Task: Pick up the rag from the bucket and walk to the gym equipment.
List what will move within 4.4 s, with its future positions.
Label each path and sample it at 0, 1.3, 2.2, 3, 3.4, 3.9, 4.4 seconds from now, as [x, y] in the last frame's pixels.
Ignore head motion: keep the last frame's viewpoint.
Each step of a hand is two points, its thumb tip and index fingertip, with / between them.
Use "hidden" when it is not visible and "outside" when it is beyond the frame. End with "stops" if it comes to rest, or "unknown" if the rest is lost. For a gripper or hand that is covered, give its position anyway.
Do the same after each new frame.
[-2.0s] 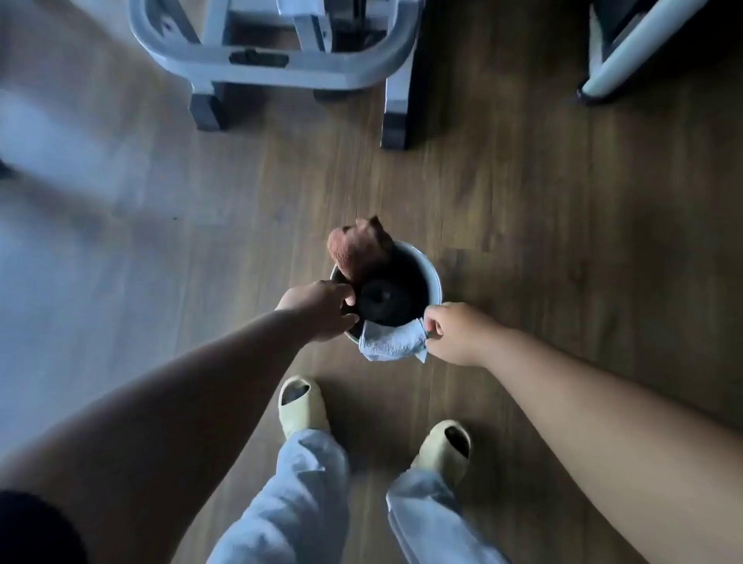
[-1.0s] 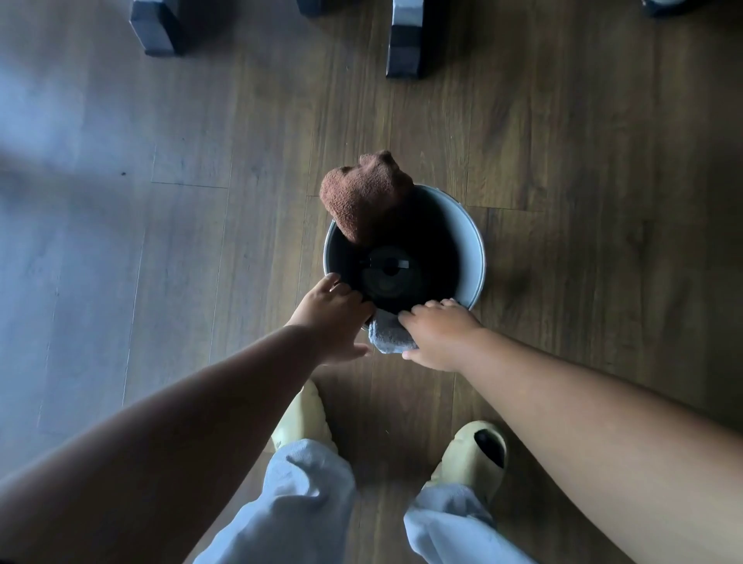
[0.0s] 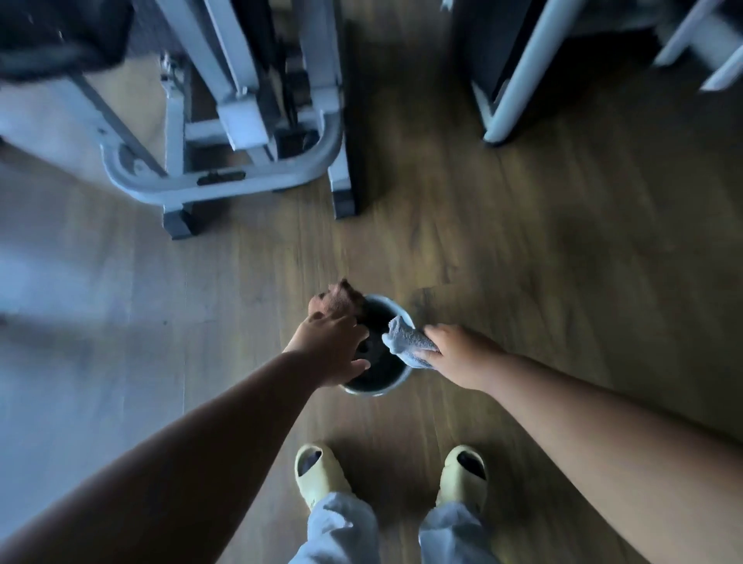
light grey rag: [409, 343] hidden hidden hidden hidden outside outside

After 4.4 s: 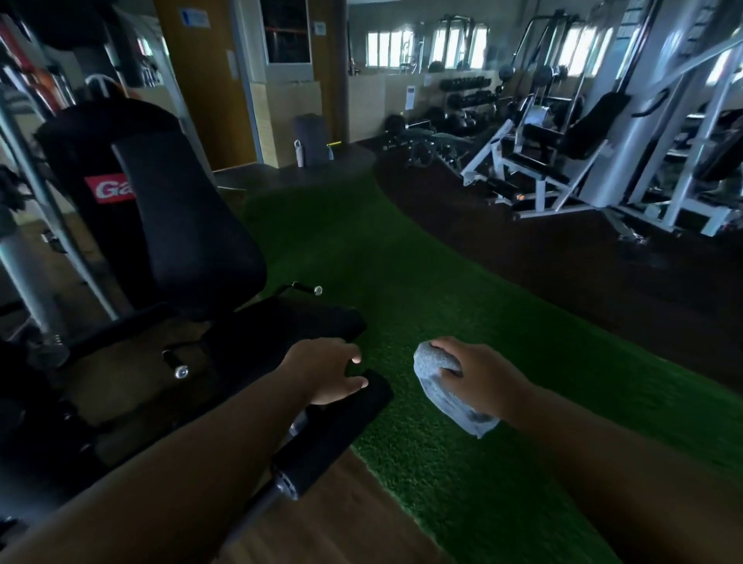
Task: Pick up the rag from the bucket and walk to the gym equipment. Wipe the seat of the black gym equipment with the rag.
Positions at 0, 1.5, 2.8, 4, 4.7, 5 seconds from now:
light grey rag: [446, 390] [321, 288] [327, 317] [317, 314] [324, 316] [315, 322]
left hand: [368, 381]/[359, 358] [303, 322]/[291, 323] [298, 350]/[271, 354] [306, 337]/[281, 339] stops
right hand: [442, 370]/[430, 341] [325, 285]/[316, 283] [330, 320]/[321, 315] [315, 322]/[305, 318] [328, 318]/[318, 314] [317, 330]/[307, 327]

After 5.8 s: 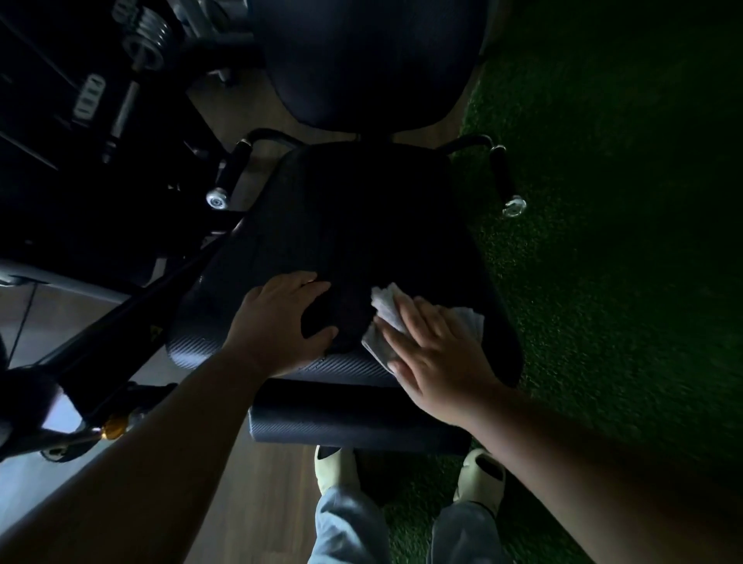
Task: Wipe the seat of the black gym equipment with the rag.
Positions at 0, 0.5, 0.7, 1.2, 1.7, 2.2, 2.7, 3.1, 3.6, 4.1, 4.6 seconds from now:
light grey rag: [412, 326] [417, 328] [346, 318] [368, 319] [335, 328] [267, 310] [318, 321] [261, 322] [213, 348] [183, 344] [218, 276]
left hand: [333, 328]/[322, 279] [285, 326]/[274, 288] [260, 327]/[246, 290] [254, 328]/[240, 293] [334, 329]/[329, 290] [314, 325]/[305, 293] [364, 340]/[355, 306] [328, 333]/[319, 308] [255, 334]/[228, 316] [182, 325]/[152, 336] [262, 287]/[260, 258]
right hand: [396, 360]/[388, 319] [380, 356]/[390, 315] [317, 348]/[326, 306] [339, 346]/[350, 305] [387, 295]/[389, 264] [401, 306]/[406, 270] [393, 302]/[401, 267] [381, 295]/[391, 263] stops

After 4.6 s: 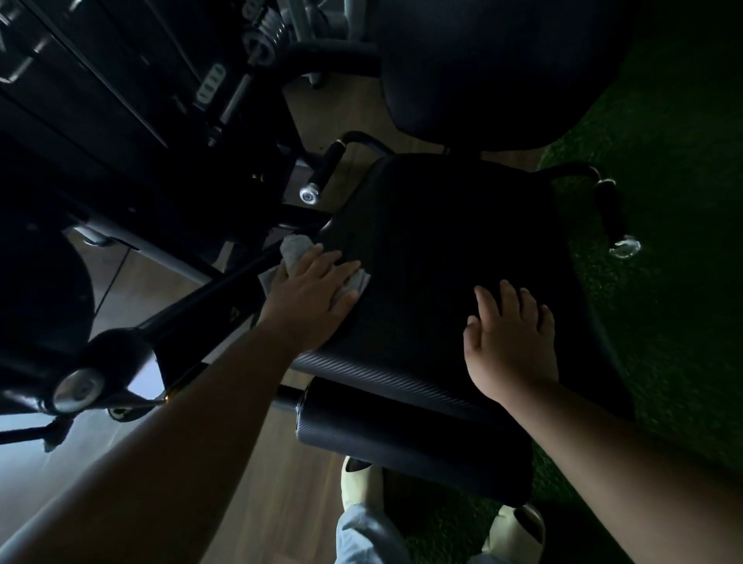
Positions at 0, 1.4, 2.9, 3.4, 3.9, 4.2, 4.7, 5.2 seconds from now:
light grey rag: [311, 270] [382, 279] [401, 253] [378, 197] [394, 217] [424, 245] [410, 232] [416, 197]
left hand: [353, 288]/[352, 258] [406, 312]/[392, 261] [420, 278]/[413, 248] [399, 215]/[387, 187] [419, 239]/[408, 206] [435, 272]/[434, 236] [414, 255]/[412, 221] [428, 217]/[424, 187]
right hand: [474, 320]/[484, 288] [483, 311]/[499, 283] [462, 278]/[479, 252] [444, 276]/[466, 249] [451, 279]/[474, 246] [448, 277]/[476, 239] [455, 263]/[467, 233] [447, 261]/[466, 230]

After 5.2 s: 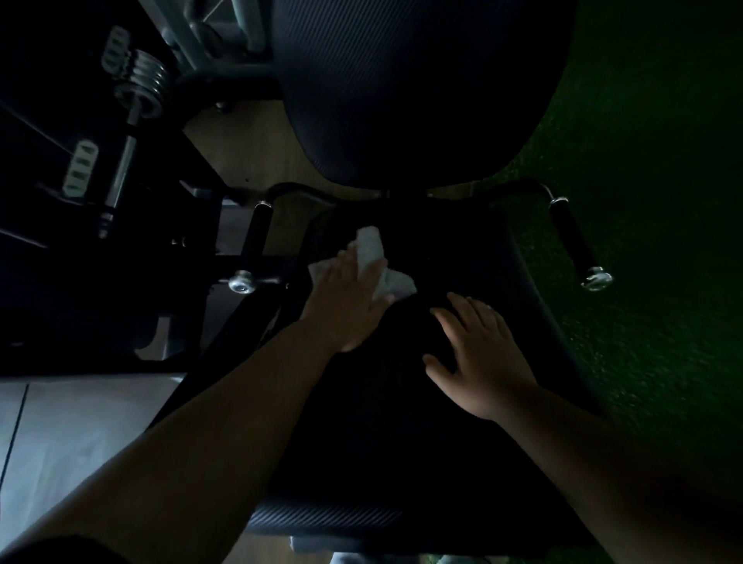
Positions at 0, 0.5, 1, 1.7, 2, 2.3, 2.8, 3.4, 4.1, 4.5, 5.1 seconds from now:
light grey rag: [367, 270] [348, 237] [341, 228] [343, 237] [373, 277] [342, 292] [339, 285] [394, 218] [361, 212] [369, 218] [426, 219]
left hand: [386, 293]/[373, 254] [379, 257]/[362, 225] [367, 243]/[347, 213] [368, 255]/[351, 226] [392, 302]/[378, 249] [334, 298]/[302, 251] [318, 297]/[293, 265] [340, 296]/[310, 259] [341, 297]/[305, 258] [343, 296]/[306, 258] [364, 257]/[330, 223]
right hand: [421, 355]/[432, 304] [423, 354]/[433, 304] [424, 355]/[432, 306] [424, 355]/[430, 307] [426, 307]/[431, 289] [363, 295]/[360, 267] [347, 302]/[341, 269] [374, 246]/[373, 214] [360, 228]/[353, 201] [367, 236]/[366, 203] [417, 240]/[418, 210]

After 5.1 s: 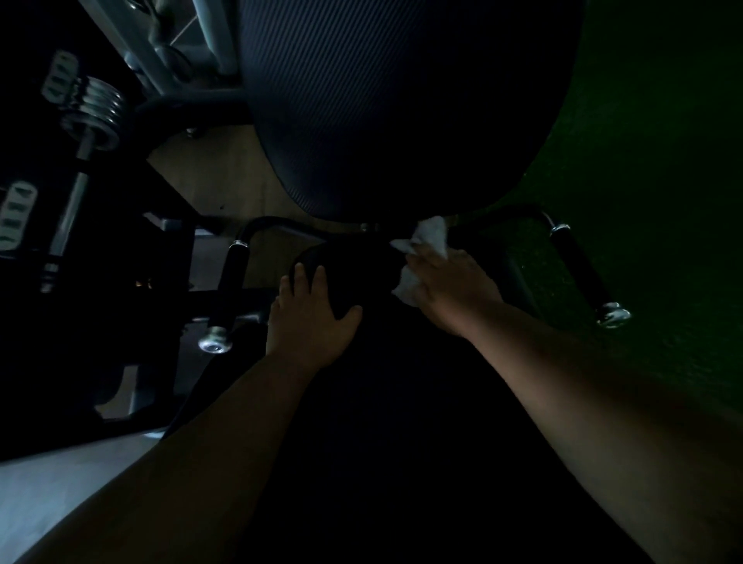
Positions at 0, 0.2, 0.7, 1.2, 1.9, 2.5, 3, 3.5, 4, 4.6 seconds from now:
light grey rag: [423, 256] [408, 244] [446, 238] [482, 239] [428, 295] [471, 296] [369, 305] [519, 291] [563, 321] [519, 357]
left hand: [357, 304]/[315, 264] [358, 305]/[316, 265] [357, 306]/[315, 264] [358, 305]/[314, 265] [356, 303]/[315, 264] [356, 304]/[316, 265] [327, 292]/[312, 269] [349, 382]/[328, 335] [356, 389]/[330, 346] [357, 392]/[330, 346]
right hand: [415, 280]/[413, 246] [385, 271]/[389, 233] [423, 262]/[430, 234] [451, 263]/[451, 233] [431, 330]/[407, 302] [468, 333]/[446, 283] [372, 344]/[359, 299] [488, 308]/[489, 276] [543, 345]/[533, 305] [484, 399]/[469, 347]

